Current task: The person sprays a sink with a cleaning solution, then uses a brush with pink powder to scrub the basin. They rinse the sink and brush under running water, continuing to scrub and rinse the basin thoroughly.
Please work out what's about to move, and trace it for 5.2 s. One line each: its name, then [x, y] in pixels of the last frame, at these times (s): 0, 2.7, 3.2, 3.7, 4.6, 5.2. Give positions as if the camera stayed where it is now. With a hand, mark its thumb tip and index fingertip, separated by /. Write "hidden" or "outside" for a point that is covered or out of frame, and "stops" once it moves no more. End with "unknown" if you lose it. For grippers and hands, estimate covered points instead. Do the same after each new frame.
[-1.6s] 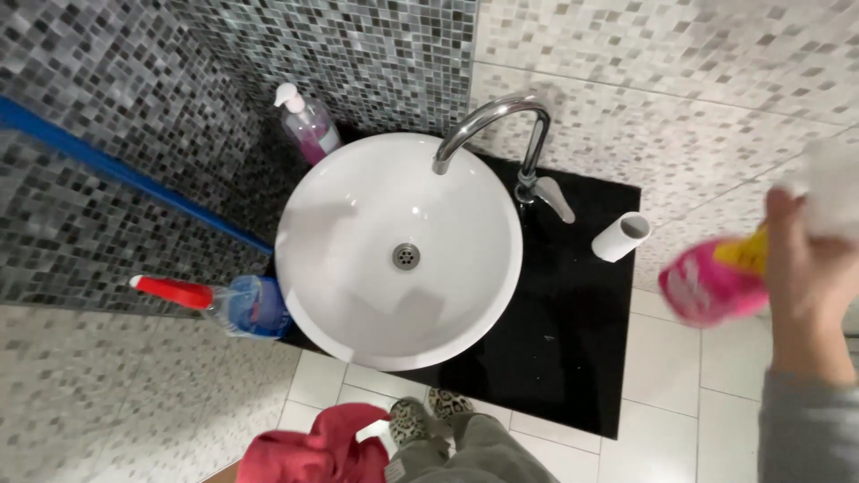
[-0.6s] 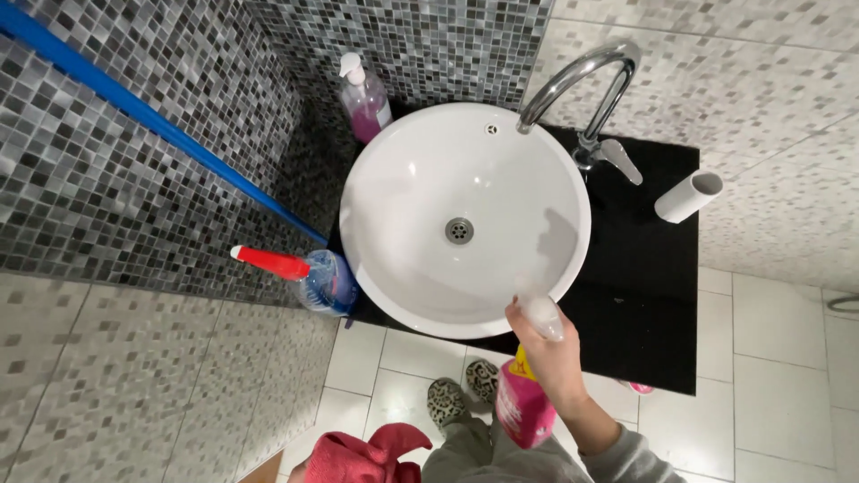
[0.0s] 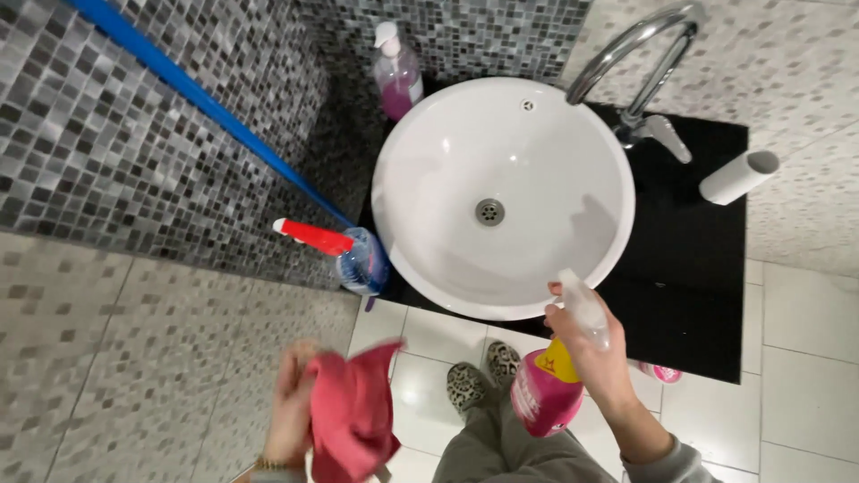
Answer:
pink spray bottle: [556, 369] [703, 312] [769, 300] outside [828, 220] [789, 223]
blue spray bottle with red trigger: [349, 255] hidden hidden [613, 380] [774, 228] [731, 250]
red cloth: [352, 413] hidden hidden [514, 393] [749, 285] [712, 303]
right hand: [551, 309]/[553, 291] [706, 237]/[697, 228] [830, 187]/[810, 207] outside outside [820, 235]/[837, 193]

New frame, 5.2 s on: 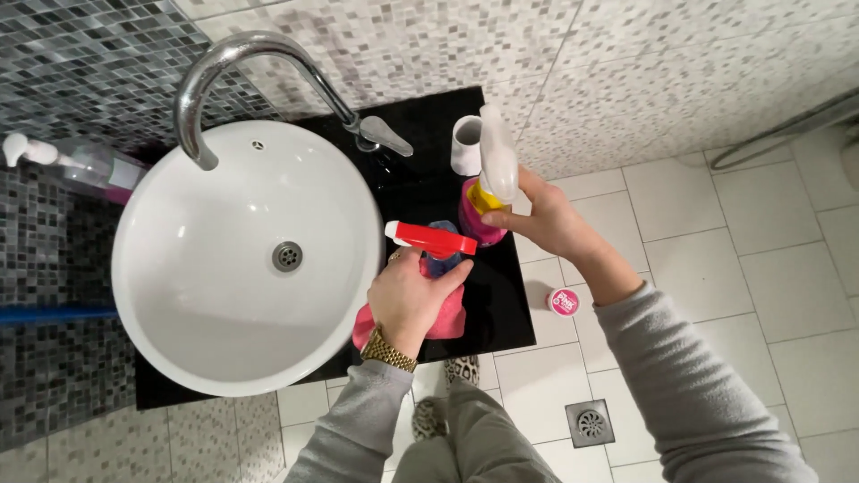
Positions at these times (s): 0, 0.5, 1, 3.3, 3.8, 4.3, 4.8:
red cloth: [423, 315] [423, 356] [477, 439] hidden hidden hidden hidden
white scrub brush: hidden hidden hidden [491, 291] [523, 297] [597, 328] [605, 353]
left hand: [473, 268]/[428, 257] [425, 325]/[379, 297] [454, 446]/[437, 394] unknown
right hand: [478, 220]/[488, 169] [518, 284]/[537, 235] [487, 416]/[499, 388] [481, 288]/[481, 289] [522, 299]/[518, 294] [594, 335]/[597, 320] [601, 354]/[601, 348]

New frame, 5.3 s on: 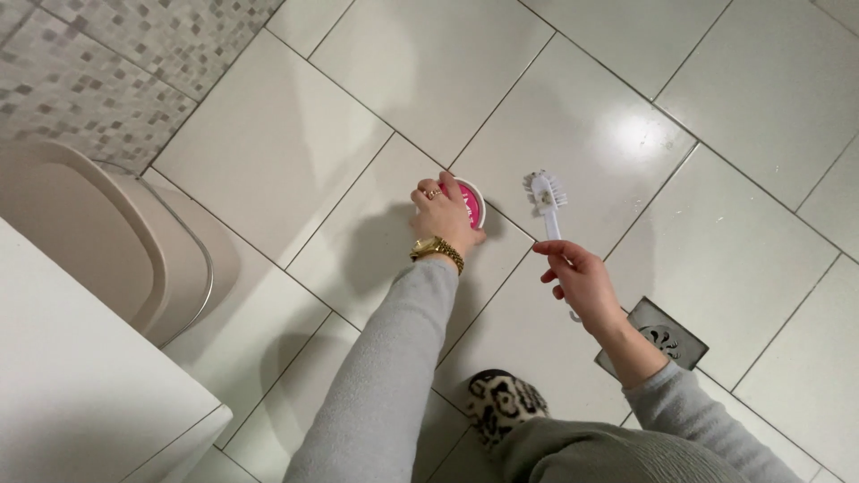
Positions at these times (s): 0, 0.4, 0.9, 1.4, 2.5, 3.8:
white scrub brush: [553, 231] [559, 220] [547, 233] [487, 228] [517, 228] hidden
round pink tub lid: [459, 207] [454, 240] [402, 302] [391, 309] stops
left hand: [483, 238]/[441, 175] [468, 265]/[442, 205] [420, 328]/[401, 277] [438, 279]/[418, 248] [447, 283]/[419, 256] unknown
right hand: [553, 257]/[538, 251] [562, 244]/[575, 222] [564, 238]/[538, 237] [506, 254]/[491, 231] [549, 231]/[527, 217] unknown

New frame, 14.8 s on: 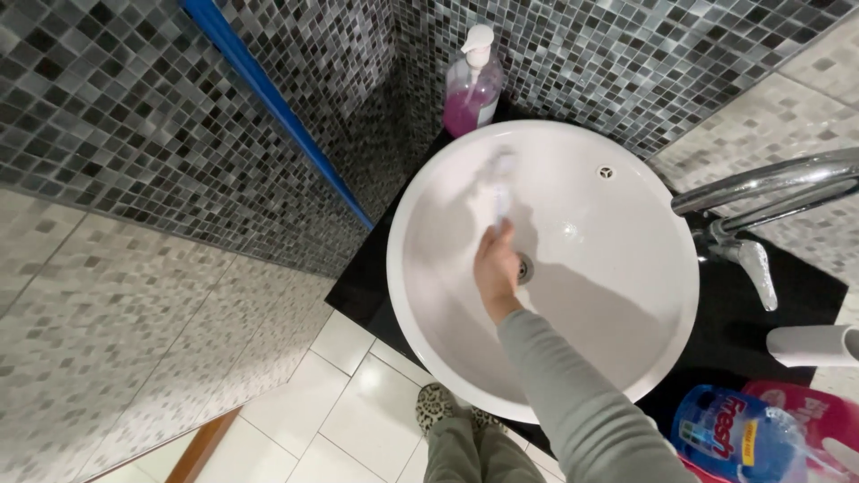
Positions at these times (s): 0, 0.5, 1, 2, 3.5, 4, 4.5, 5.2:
white scrub brush: [502, 204] [542, 216] [576, 232] [525, 298] [627, 254] [617, 323] [559, 351] [558, 316]
right hand: [492, 237]/[503, 227] [536, 242]/[544, 248] [581, 280]/[586, 263] [527, 350]/[538, 305] [633, 317]/[639, 280] [616, 368]/[620, 337] [573, 372]/[577, 366] [568, 343]/[574, 331]

